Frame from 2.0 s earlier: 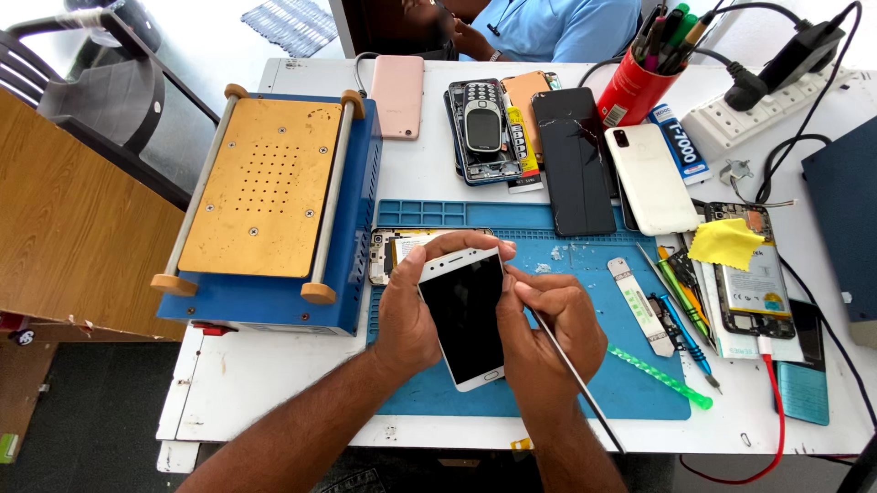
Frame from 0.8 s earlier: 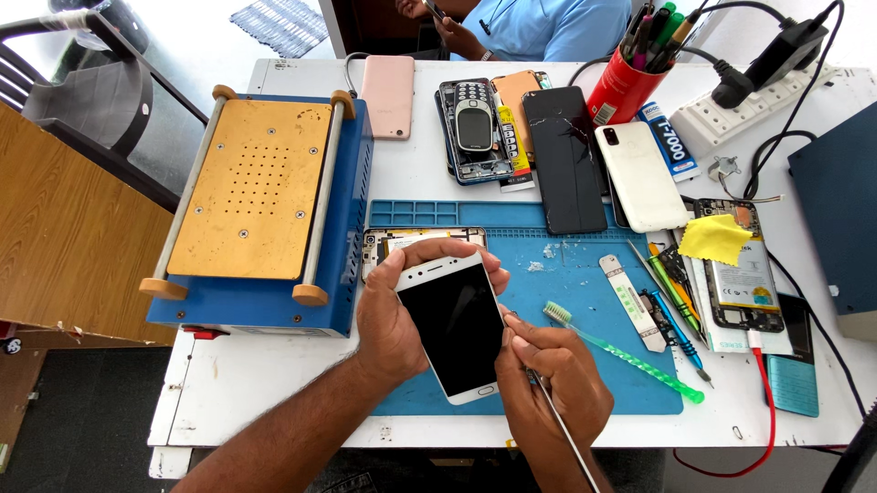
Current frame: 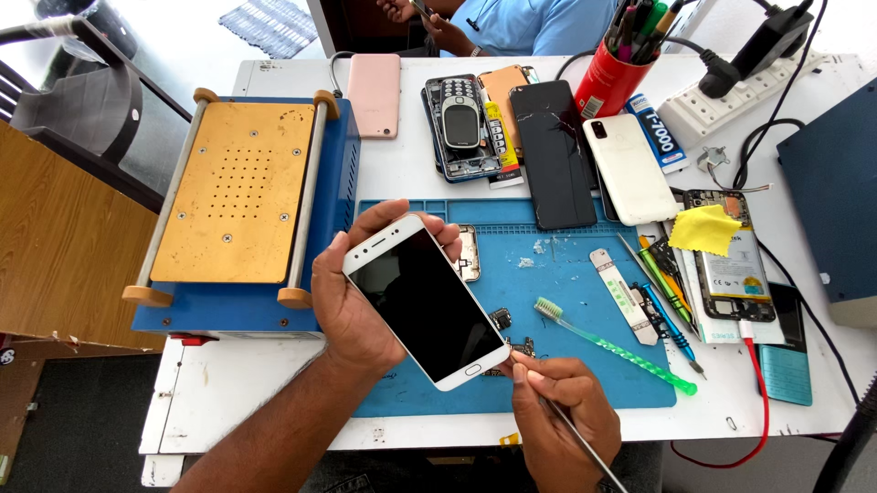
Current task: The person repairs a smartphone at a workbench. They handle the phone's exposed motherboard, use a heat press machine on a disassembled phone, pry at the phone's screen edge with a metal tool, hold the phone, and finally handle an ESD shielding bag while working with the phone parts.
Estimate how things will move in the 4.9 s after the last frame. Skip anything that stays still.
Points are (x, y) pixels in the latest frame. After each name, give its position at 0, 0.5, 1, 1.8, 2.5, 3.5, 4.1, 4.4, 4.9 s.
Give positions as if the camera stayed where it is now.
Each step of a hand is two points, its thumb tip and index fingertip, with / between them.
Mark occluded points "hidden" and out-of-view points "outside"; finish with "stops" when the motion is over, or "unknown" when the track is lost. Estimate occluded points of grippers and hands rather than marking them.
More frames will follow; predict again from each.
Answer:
white smartphone screen assembly: (426, 303) (454, 329) (451, 356) (450, 361) (456, 361) (462, 383) (456, 364) (433, 306) (439, 316)
thin metal pry tool: (575, 433) (629, 407) (585, 384) (592, 403) (629, 415) (691, 379) (712, 420) (615, 439) (584, 474)
left hand: (340, 235)/(406, 203) (394, 227)/(508, 232) (428, 252)/(516, 236) (427, 267)/(512, 235) (424, 268)/(503, 231) (441, 295)/(510, 246) (409, 278)/(507, 232) (351, 227)/(446, 189) (359, 236)/(456, 216)
right hand: (522, 372)/(532, 385) (564, 349)/(582, 348) (489, 328)/(499, 305) (499, 350)/(501, 331) (537, 354)/(542, 344) (556, 353)/(565, 354) (580, 365)/(593, 360) (560, 371)/(574, 376) (550, 384)/(558, 398)

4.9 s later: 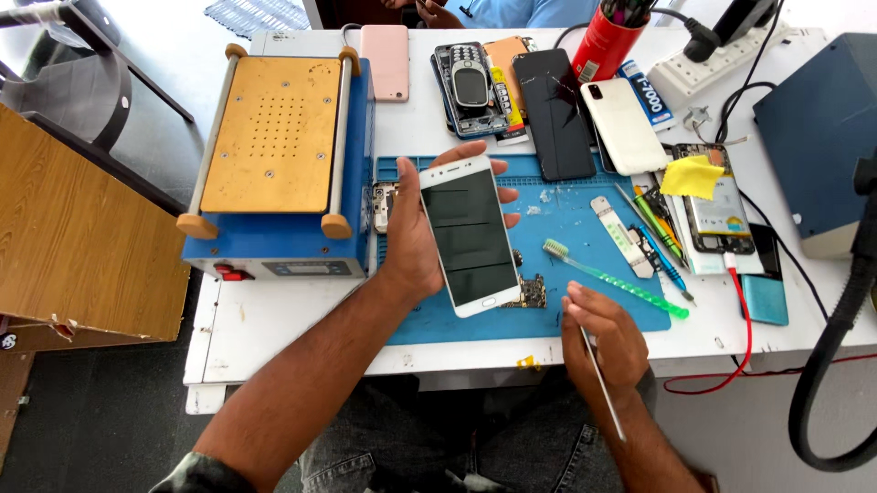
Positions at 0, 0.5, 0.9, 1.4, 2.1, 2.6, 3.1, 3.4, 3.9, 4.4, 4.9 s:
white smartphone screen assembly: (469, 236) (469, 246) (474, 248) (481, 263) (483, 250) (490, 272) (506, 320) (516, 333) stops
thin metal pry tool: (599, 373) (593, 367) (594, 366) (617, 369) (617, 354) (636, 345) (606, 293) (596, 292) (587, 296) (584, 309) (589, 313)
left hand: (399, 160)/(482, 146) (405, 159)/(492, 155) (415, 161)/(498, 159) (421, 171)/(510, 181) (418, 163)/(497, 166) (441, 177)/(518, 195) (473, 229)/(545, 254) (480, 245)/(539, 272) (491, 251)/(557, 286) (489, 272)/(529, 283) (497, 267)/(555, 289)
right hand: (564, 302)/(573, 310) (555, 300)/(566, 308) (557, 300)/(566, 302) (562, 313)/(572, 305) (562, 313)/(567, 304) (568, 306)/(573, 297) (523, 270)/(528, 249) (523, 275)/(519, 253) (522, 287)/(521, 269) (535, 297)/(531, 275) (543, 300)/(534, 277)

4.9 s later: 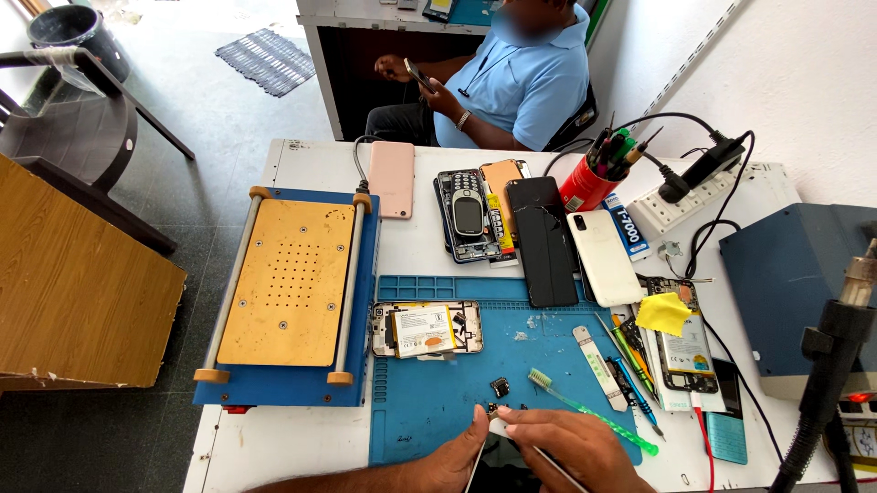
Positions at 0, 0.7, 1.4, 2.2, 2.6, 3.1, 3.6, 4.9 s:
white smartphone screen assembly: (502, 475) (503, 476) (499, 482) (498, 482) (483, 469) (473, 437) (473, 438) (489, 460)
thin metal pry tool: (563, 472) (563, 473) (577, 475) (571, 479) (569, 472) (569, 464) (593, 458) (590, 481)
left hand: (482, 407)/(534, 429) (480, 409)/(526, 426) (479, 412)/(527, 430) (477, 410)/(525, 434) (461, 390)/(527, 462) (450, 371)/(509, 424) (447, 370)/(520, 402) (445, 450)/(515, 416)
right hand: (523, 449)/(515, 430) (520, 454)/(517, 437) (524, 455)/(520, 439) (520, 458)/(521, 444) (522, 441)/(514, 426) (507, 421)/(501, 402) (517, 417)/(520, 409) (518, 421)/(535, 426)

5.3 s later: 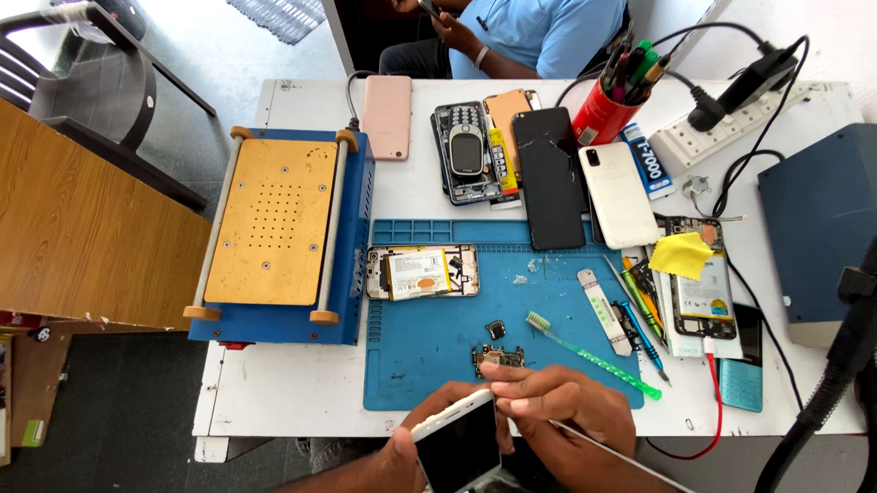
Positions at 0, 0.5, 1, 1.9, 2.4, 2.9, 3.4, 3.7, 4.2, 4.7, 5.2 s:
white smartphone screen assembly: (458, 446) (451, 421) (450, 419) (453, 429) (455, 430) (456, 432) (453, 433) (442, 467) (446, 464) stops
thin metal pry tool: (603, 446) (596, 422) (604, 423) (608, 425) (604, 412) (606, 410) (593, 377) (594, 381) (567, 437) (556, 443) (561, 443)
left hand: (391, 420)/(494, 407) (386, 395)/(479, 359) (391, 391)/(486, 363) (390, 396)/(490, 377) (390, 393)/(491, 374) (394, 395)/(493, 379) (404, 406)/(470, 416) (387, 396)/(482, 399) (390, 403)/(469, 389) (391, 408)/(467, 399) (395, 401)/(475, 398)
right hand: (511, 410)/(519, 407) (502, 389)/(512, 375) (511, 386)/(529, 391) (514, 400)/(533, 402) (518, 401)/(537, 400) (520, 403)/(540, 405) (513, 406)/(528, 407) (517, 411)/(526, 400) (511, 425)/(517, 419) (502, 416)/(518, 419) (508, 418)/(521, 422)

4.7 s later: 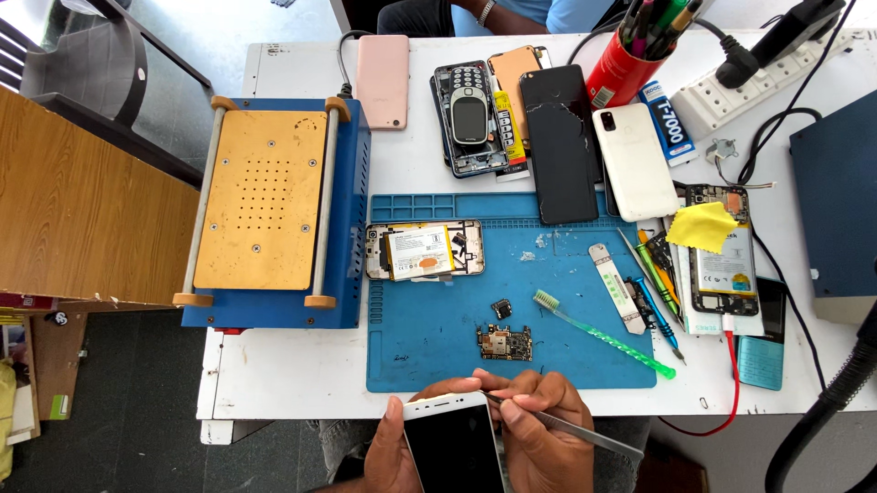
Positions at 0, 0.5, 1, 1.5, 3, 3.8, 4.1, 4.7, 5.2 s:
white smartphone screen assembly: (454, 457) (455, 454) (461, 461) (467, 460) (464, 367) (467, 392) (469, 402) (454, 450) (460, 451)
thin metal pry tool: (566, 426) (571, 425) (596, 402) (604, 417) (593, 302) (592, 319) (592, 326) (579, 403) (586, 408)
left hand: (394, 392)/(473, 381) (398, 385)/(481, 381) (405, 385)/(495, 389) (407, 416)/(492, 360) outside/(519, 487) outside/(480, 446) outside/(462, 401) (405, 374)/(483, 375) (416, 370)/(493, 381)
right hand: (509, 398)/(527, 402) (516, 400)/(529, 405) (536, 398)/(549, 399) (558, 418)/(572, 411) (586, 357)/(562, 294) (591, 363)/(565, 298) (586, 377)/(558, 337) (521, 390)/(529, 387) (528, 390)/(535, 390)

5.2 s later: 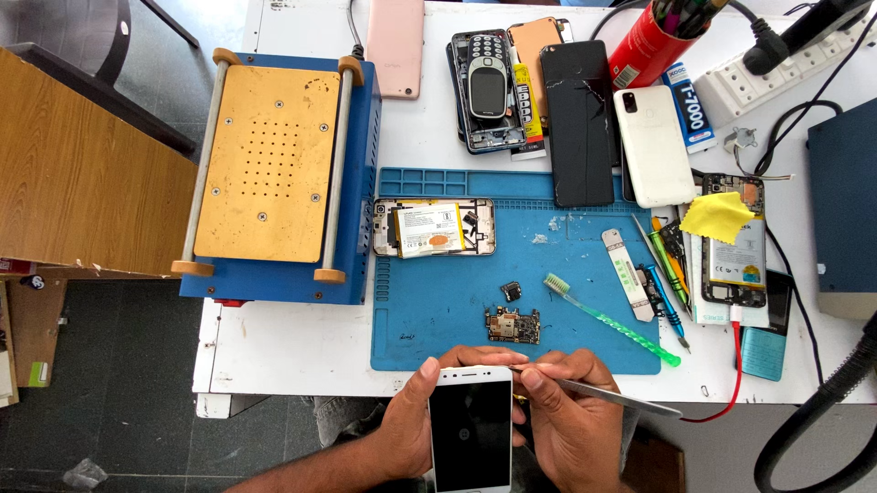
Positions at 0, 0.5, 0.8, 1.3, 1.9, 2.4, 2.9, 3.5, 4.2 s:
white smartphone screen assembly: (471, 433) (476, 441) (481, 449) (483, 444) (492, 453) (468, 443) (463, 436) (454, 433) (457, 430)
thin metal pry tool: (598, 393) (611, 375) (624, 352) (594, 310) (579, 305) (593, 387) (571, 422) (511, 447) (529, 448)
left hand: (428, 351)/(505, 363) (436, 356)/(514, 372) (453, 363)/(527, 378) (451, 357)/(519, 371) (473, 363)/(532, 387) (424, 359)/(488, 372) (458, 418)/(456, 374) (455, 458)/(443, 375) (458, 471)/(455, 367)
right hand: (539, 374)/(545, 374) (546, 374)/(555, 376) (547, 377)/(558, 374) (552, 354)/(547, 341) (546, 364)/(552, 356) (536, 379)/(552, 380) (508, 390)/(523, 392) (464, 412)/(485, 406) (472, 406)/(493, 402)

